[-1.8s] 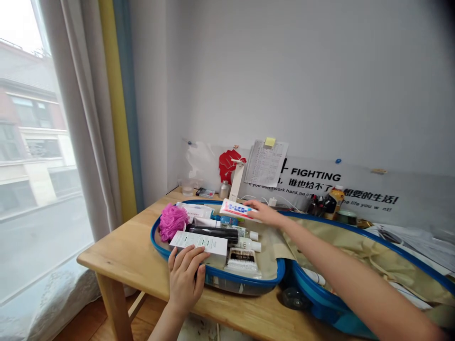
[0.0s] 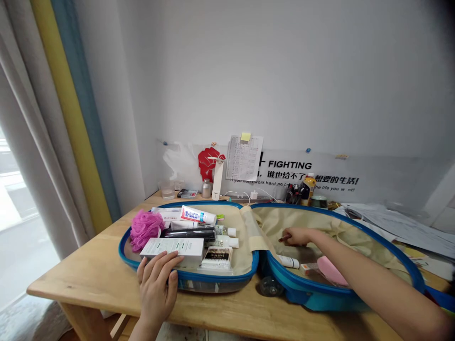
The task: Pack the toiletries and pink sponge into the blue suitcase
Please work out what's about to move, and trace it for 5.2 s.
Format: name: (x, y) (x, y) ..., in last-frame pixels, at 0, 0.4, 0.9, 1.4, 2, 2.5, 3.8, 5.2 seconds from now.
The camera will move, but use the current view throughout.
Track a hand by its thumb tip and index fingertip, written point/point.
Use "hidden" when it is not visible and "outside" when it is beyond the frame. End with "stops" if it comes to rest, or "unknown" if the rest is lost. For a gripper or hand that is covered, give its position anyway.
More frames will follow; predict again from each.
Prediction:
small brown clip: hidden (290, 245) (291, 243) (285, 224) (226, 214) hidden hidden hidden
small white tube: (287, 261) (287, 261) (287, 261) (287, 261) (287, 261) (287, 261) (228, 221) (226, 223)

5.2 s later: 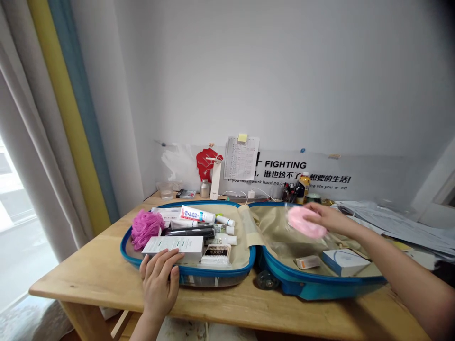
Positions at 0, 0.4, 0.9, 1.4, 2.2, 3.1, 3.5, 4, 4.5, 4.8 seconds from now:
round pink sponge in clear wrapper: hidden (200, 207) (180, 223) stops
small beige box: (308, 262) (308, 262) (308, 262) (284, 249) (252, 231) (222, 215) stops

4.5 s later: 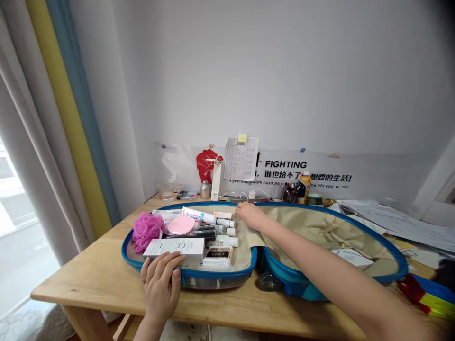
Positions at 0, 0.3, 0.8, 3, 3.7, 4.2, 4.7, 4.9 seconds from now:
white and blue box with curved line: (353, 259) (353, 259) (347, 261) (310, 235) (219, 234) stops
left hand: (175, 268)/(182, 258) (176, 268)/(182, 258) (176, 268)/(183, 258) (175, 268)/(183, 257) (175, 267)/(183, 257) (183, 270)/(189, 259) (214, 272)/(214, 271) (207, 270)/(207, 270)
right hand: (233, 219)/(235, 213) (235, 219)/(236, 213) (315, 233)/(319, 231) (306, 236)/(298, 215) (224, 250)/(212, 214) (310, 264)/(306, 247) (312, 284)/(315, 280) (305, 282)/(309, 280)

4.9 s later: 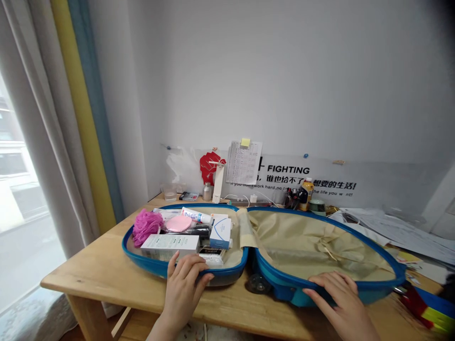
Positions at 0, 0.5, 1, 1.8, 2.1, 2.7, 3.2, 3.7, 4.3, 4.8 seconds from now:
white and blue box with curved line: (221, 232) (221, 232) (221, 232) (167, 221) (168, 213) (260, 262) (257, 264) (266, 261) stops
long white box with green print: (171, 245) (171, 245) (171, 245) (171, 245) (171, 245) (171, 245) (171, 245) (171, 245) (171, 245) (117, 235)
blue suitcase with beige lining: (260, 251) (226, 249) (204, 245) stops
left hand: (208, 269)/(208, 270) (156, 266)/(156, 263) (127, 248)/(127, 251) (170, 220)/(157, 213) (170, 211)/(159, 204) (258, 281)/(253, 251) (255, 279)/(241, 256) (256, 266)/(256, 254) (228, 213)/(229, 212) (124, 227)/(119, 226)
right hand: (304, 288)/(308, 287) (253, 278)/(252, 282) (218, 274)/(211, 268) (273, 280)/(266, 267) (276, 280)/(269, 266) stops

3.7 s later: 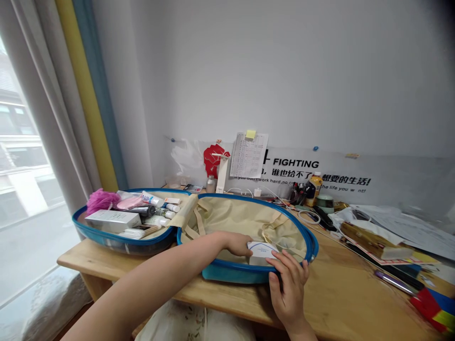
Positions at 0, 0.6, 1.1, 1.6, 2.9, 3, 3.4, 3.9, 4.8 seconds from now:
long white box with green print: (113, 221) (113, 221) (118, 221) (115, 217) (231, 245) (231, 243) (231, 244) (231, 240) (225, 244)
left hand: (253, 257)/(254, 246) (227, 205)/(228, 204) (127, 215)/(122, 213) (116, 215)/(116, 208) (221, 252)/(222, 235) (223, 252)/(224, 233) (222, 253)/(227, 234) (223, 253)/(226, 232) (205, 200)/(207, 200)

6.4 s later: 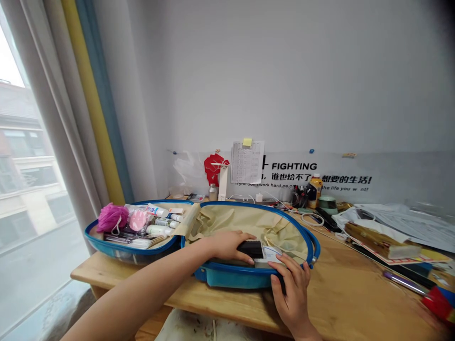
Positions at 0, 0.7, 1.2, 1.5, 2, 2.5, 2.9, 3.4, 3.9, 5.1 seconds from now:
white toothpaste tube with red and blue print: (158, 210) (158, 210) (158, 210) (158, 205) (159, 194) (159, 182) (236, 211) (250, 230) (252, 235) (252, 236)
long black case: (243, 250) (243, 262) (234, 260) stops
left hand: (253, 266)/(256, 238) (246, 269)/(249, 260) (233, 221)/(235, 222) (170, 207)/(175, 199) (170, 216)/(167, 211) (163, 185)/(164, 177) (231, 209)/(230, 200) (242, 229)/(240, 223) (247, 237)/(247, 231) (155, 235)/(168, 228)

